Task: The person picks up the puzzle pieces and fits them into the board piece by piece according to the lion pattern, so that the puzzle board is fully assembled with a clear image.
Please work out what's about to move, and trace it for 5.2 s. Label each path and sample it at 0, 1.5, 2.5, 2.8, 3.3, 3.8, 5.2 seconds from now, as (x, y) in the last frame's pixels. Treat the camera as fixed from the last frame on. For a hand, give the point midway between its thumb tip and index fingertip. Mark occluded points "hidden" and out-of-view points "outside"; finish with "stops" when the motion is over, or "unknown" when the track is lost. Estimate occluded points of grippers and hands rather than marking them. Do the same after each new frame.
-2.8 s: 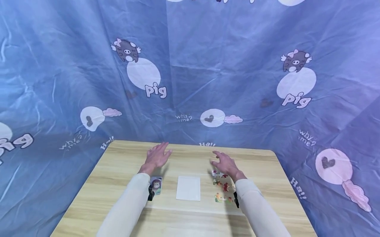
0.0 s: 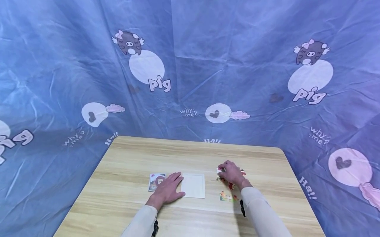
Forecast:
white puzzle piece with pink mark: (220, 170) (215, 170) (201, 173) (198, 174) (193, 176) (189, 176) (188, 176)
right hand: (223, 172) (219, 170) (205, 173) (202, 174) (196, 176) (193, 177) (189, 178)

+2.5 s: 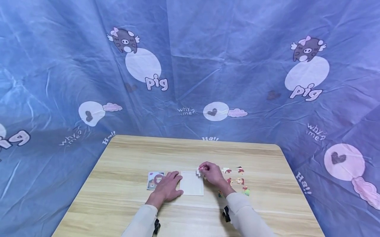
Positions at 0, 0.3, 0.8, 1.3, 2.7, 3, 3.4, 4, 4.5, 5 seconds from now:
white puzzle piece with pink mark: (200, 171) (196, 172) (191, 174) (187, 174) stops
right hand: (204, 171) (200, 172) (195, 175) (191, 175) (188, 177) (187, 178) (187, 177) (202, 172) (213, 172) (223, 172)

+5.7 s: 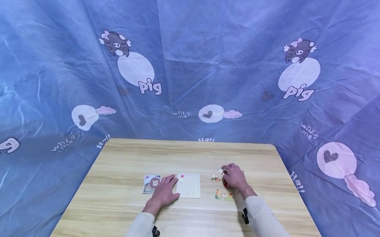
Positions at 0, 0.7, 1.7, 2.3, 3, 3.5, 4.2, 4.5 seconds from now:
white puzzle piece with red mane: (224, 171) (223, 171) (222, 170) (220, 168) (209, 168) (199, 171) (193, 174) (190, 175)
right hand: (227, 173) (228, 173) (229, 172) (227, 170) (216, 170) (206, 173) (199, 177) (196, 176)

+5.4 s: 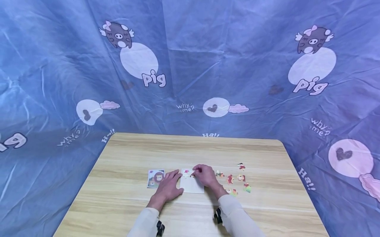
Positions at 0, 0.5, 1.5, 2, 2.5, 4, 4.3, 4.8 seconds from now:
right hand: (197, 173) (196, 175) (193, 175) (192, 175) (201, 173) (220, 174) (223, 174) (225, 173)

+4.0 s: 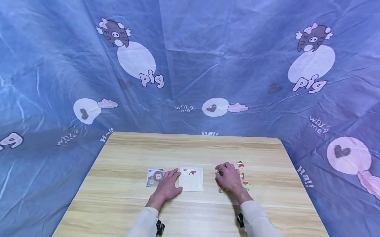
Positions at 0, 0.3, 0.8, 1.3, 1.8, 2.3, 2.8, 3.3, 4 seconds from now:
puzzle piece with dark corner and red patch: (240, 164) (240, 164) (240, 164) (240, 164) (241, 164) (241, 164) (240, 164) (241, 164) (231, 165)
right hand: (220, 173) (223, 174) (225, 173) (227, 174) (235, 168) (243, 165) (245, 165) (245, 165) (236, 167)

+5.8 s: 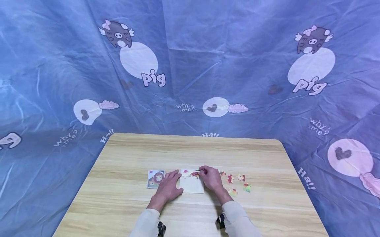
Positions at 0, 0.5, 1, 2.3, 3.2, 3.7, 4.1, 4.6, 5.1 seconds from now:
green and orange puzzle piece: (223, 173) (223, 173) (223, 173) hidden (221, 173) (221, 173) (219, 173) (211, 173) (197, 176)
right hand: (203, 172) (203, 173) (201, 175) (217, 173) (225, 175) (226, 176) (224, 176) (215, 174) (202, 178)

